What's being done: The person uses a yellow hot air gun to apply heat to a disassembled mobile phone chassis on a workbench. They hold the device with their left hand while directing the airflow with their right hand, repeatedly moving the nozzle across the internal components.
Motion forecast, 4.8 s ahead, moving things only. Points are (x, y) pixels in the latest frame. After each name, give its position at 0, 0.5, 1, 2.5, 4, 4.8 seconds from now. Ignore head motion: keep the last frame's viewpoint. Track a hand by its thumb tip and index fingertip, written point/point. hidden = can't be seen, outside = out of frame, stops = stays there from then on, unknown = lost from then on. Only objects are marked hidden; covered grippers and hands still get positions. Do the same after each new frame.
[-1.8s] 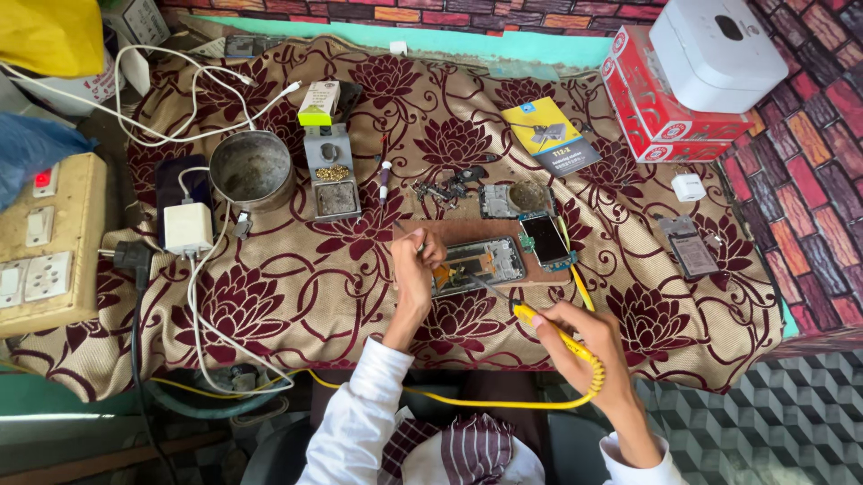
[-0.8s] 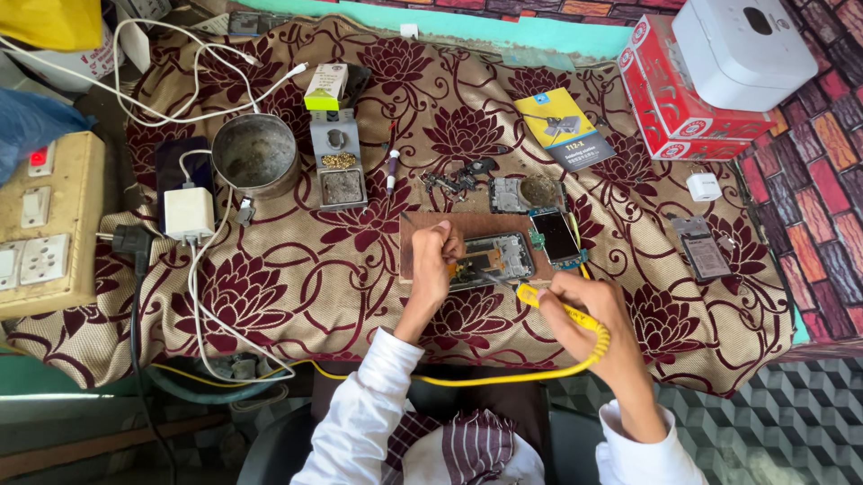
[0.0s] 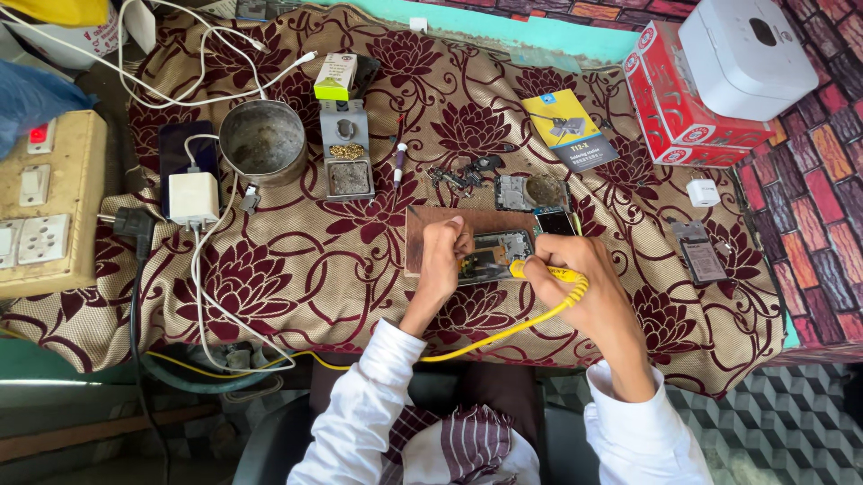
yellow soldering iron: (529, 271) (530, 278) (536, 278) (539, 278) (551, 271) (540, 316)
left hand: (455, 218)/(447, 244) (457, 219)/(450, 245) (457, 219)/(448, 245) (455, 217)/(448, 244) (452, 216)/(446, 243) (438, 210)/(442, 236)
right hand: (530, 263)/(551, 274) (529, 282)/(549, 285) (538, 275)/(557, 287) (544, 273)/(565, 288) (557, 267)/(564, 275) (546, 320)/(550, 323)

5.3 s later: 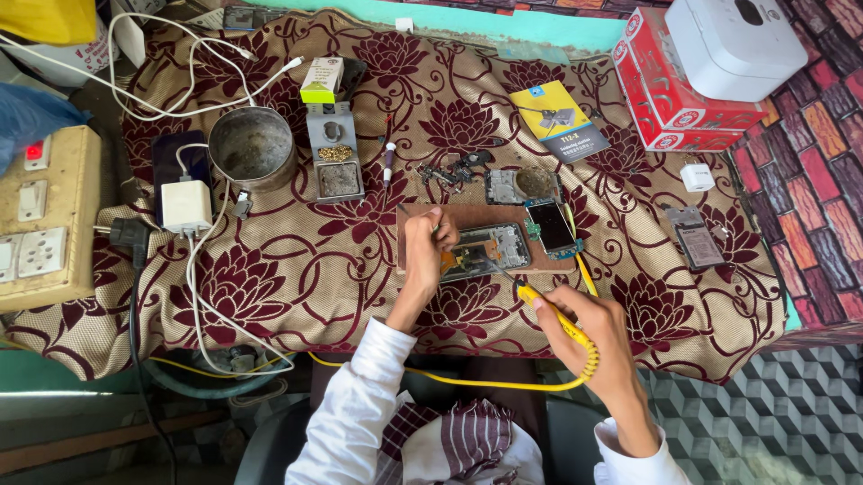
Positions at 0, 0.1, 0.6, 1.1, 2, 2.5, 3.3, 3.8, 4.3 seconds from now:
left hand: (432, 209)/(436, 237) (433, 213)/(438, 239) (433, 217)/(435, 243) (435, 218)/(437, 242) (440, 211)/(446, 237) (429, 207)/(439, 230) (447, 202)/(452, 227) (455, 197)/(457, 223) (442, 211)/(445, 235)

